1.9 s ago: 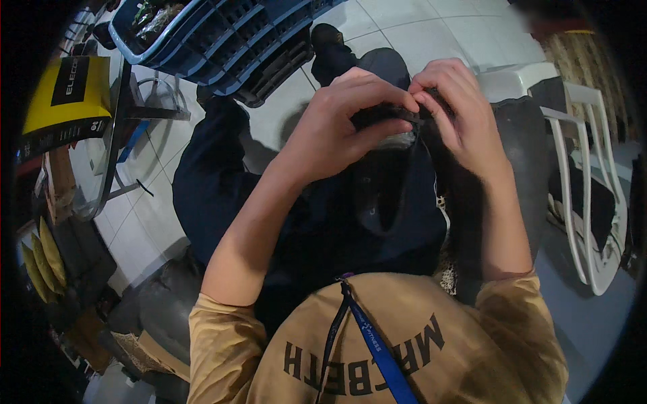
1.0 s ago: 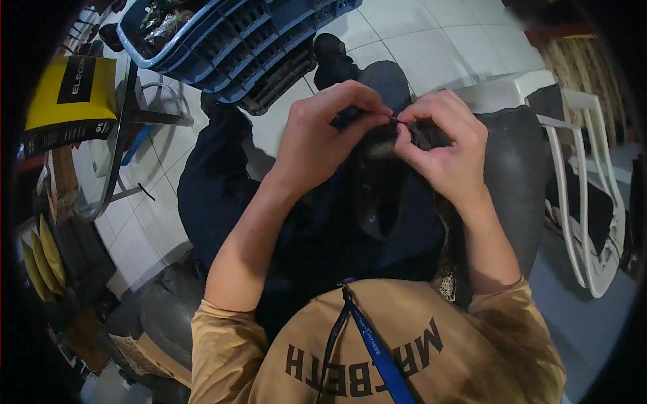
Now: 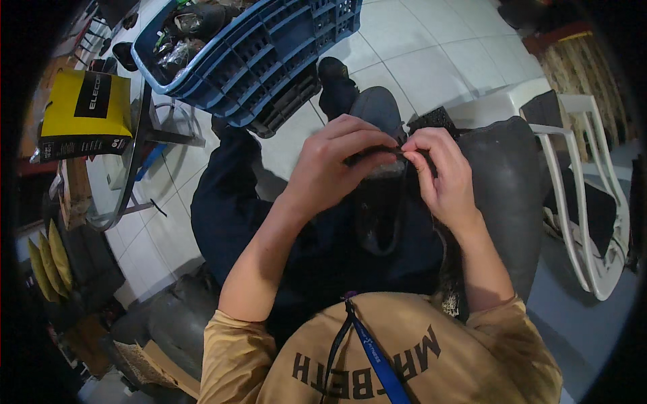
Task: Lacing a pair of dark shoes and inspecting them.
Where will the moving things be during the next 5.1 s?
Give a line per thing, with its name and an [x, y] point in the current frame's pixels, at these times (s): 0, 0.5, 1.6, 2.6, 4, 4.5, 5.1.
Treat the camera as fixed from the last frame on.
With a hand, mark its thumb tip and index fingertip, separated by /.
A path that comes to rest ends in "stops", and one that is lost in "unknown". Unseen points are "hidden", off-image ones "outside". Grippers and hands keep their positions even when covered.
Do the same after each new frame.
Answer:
dark boat shoe with brown lace: [381, 179] [391, 175] [414, 188] [412, 205] stops
left hand: [387, 158]/[392, 140] [389, 159]/[394, 109] [410, 164]/[420, 139] [388, 158]/[450, 110] [414, 147]/[419, 138] [412, 151]/[416, 144] [419, 159]/[423, 152]
right hand: [410, 151]/[414, 146] [403, 187]/[409, 131] [429, 167]/[428, 159] [426, 159]/[431, 151] [441, 150]/[440, 131] [433, 166]/[433, 155] [441, 175]/[441, 167]

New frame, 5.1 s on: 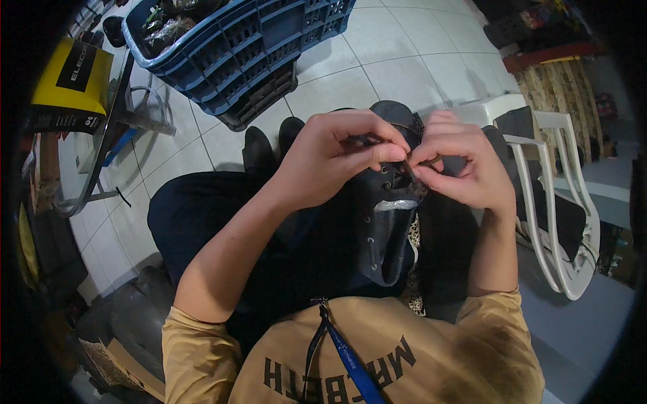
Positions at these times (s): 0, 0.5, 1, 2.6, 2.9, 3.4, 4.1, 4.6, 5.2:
dark boat shoe with brown lace: [389, 197] [388, 199] [381, 201] [368, 204] stops
left hand: [398, 154]/[402, 149] [401, 146]/[405, 130] [393, 148]/[397, 132] [387, 157]/[391, 141] [390, 156]/[394, 142] [396, 159]/[401, 144] [398, 152]/[404, 140] [400, 162]/[401, 152] [396, 162]/[397, 149]
right hand: [417, 172]/[418, 164] [397, 156]/[407, 154] [401, 155]/[405, 146] [401, 168]/[400, 157] [405, 168]/[404, 157] [401, 169]/[408, 162] [408, 171]/[407, 163] stops

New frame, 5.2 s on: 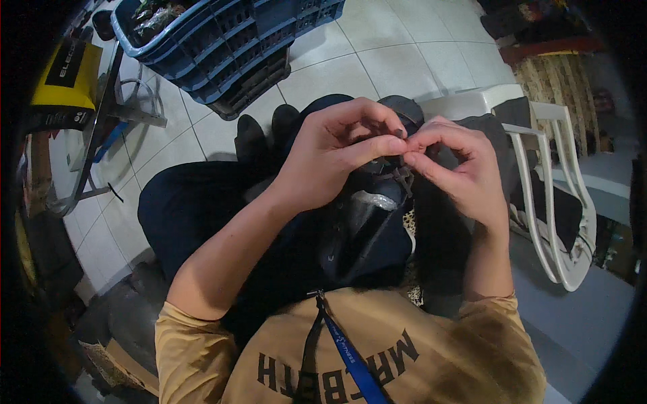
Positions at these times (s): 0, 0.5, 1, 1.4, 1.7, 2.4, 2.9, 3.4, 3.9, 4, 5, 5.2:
left hand: [397, 148]/[398, 135] [397, 137]/[394, 125] [389, 133]/[388, 118] [394, 137]/[391, 117] [396, 140]/[398, 121] [401, 158]/[394, 139] [396, 145]/[386, 131] [394, 149]/[395, 140] [386, 131]/[387, 137] [387, 128]/[391, 135] [395, 146]/[394, 127] [390, 142]/[389, 124]
right hand: [408, 161]/[407, 146] [434, 149]/[438, 123] [438, 156]/[436, 143] [404, 156]/[405, 147] [403, 158]/[406, 152] [408, 162]/[415, 152] [410, 156]/[420, 147] [408, 155]/[417, 143] [397, 147]/[406, 135] [397, 145]/[405, 134] [411, 144]/[412, 130] [412, 145]/[413, 130]

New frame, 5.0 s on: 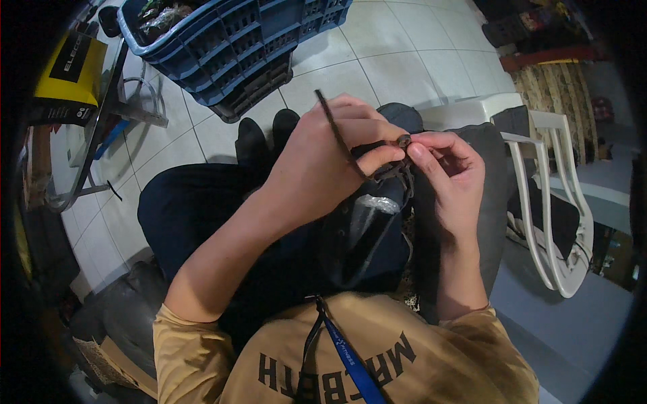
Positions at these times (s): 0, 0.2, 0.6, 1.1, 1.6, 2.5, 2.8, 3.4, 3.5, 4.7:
left hand: [396, 152]/[395, 134] [391, 148]/[391, 130] [397, 155]/[398, 123] [392, 151]/[386, 121] [395, 152]/[399, 125] [395, 148]/[405, 110] [395, 148]/[394, 115] [394, 147]/[391, 121] [392, 146]/[387, 120] [399, 151]/[403, 118]
right hand: [411, 150]/[412, 137] [412, 152]/[413, 137] [412, 156]/[419, 136] [404, 155]/[412, 146] [403, 150]/[411, 138] [412, 153]/[420, 139] [411, 154]/[419, 144] [405, 152]/[423, 124] [404, 153]/[415, 131] [406, 154]/[413, 141]

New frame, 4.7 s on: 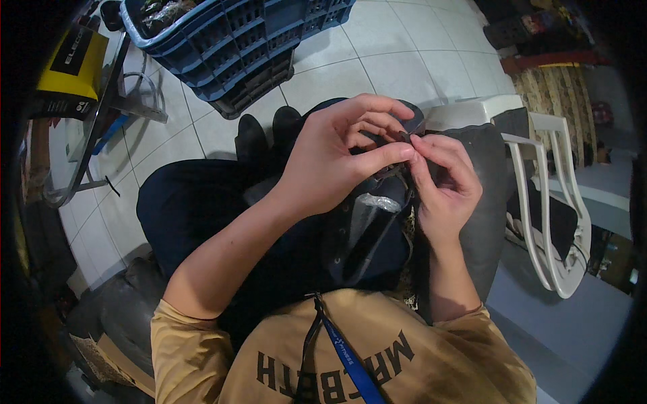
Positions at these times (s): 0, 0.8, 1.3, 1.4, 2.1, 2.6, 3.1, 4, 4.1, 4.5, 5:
left hand: [403, 149]/[407, 117] [399, 147]/[401, 121] [382, 140]/[383, 115] [393, 145]/[392, 117] [399, 147]/[400, 125] [394, 139]/[401, 130] [393, 133]/[397, 129] [402, 151]/[398, 139] [399, 151]/[399, 137] [396, 145]/[405, 127] [398, 147]/[396, 110]
right hand: [409, 152]/[416, 140] [405, 151]/[413, 135] [409, 153]/[418, 136] [408, 153]/[418, 136] [404, 156]/[413, 136] [398, 152]/[413, 132] [398, 149]/[409, 132] [396, 153]/[406, 139] [399, 154]/[407, 138] [408, 157]/[415, 138] [406, 161]/[416, 146]

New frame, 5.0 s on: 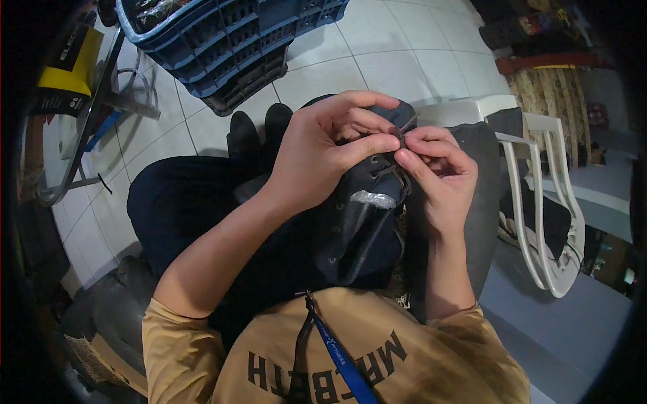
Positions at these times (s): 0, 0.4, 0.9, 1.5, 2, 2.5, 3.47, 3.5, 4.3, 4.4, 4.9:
left hand: [390, 143]/[389, 106] [387, 145]/[393, 112] [385, 143]/[391, 121] [388, 144]/[395, 124] [385, 146]/[389, 133] [387, 145]/[389, 129] [389, 155]/[390, 142] [389, 155]/[390, 142] [384, 154]/[389, 135] [383, 149]/[389, 130] [386, 152]/[395, 136]
right hand: [398, 158]/[408, 143] [396, 151]/[408, 135] [395, 148]/[405, 129] [397, 153]/[405, 132] [399, 149]/[403, 128] [402, 142]/[404, 126] [402, 145]/[409, 137] [402, 144]/[409, 137] [406, 150]/[411, 126] [408, 147]/[409, 127] [408, 144]/[409, 102]

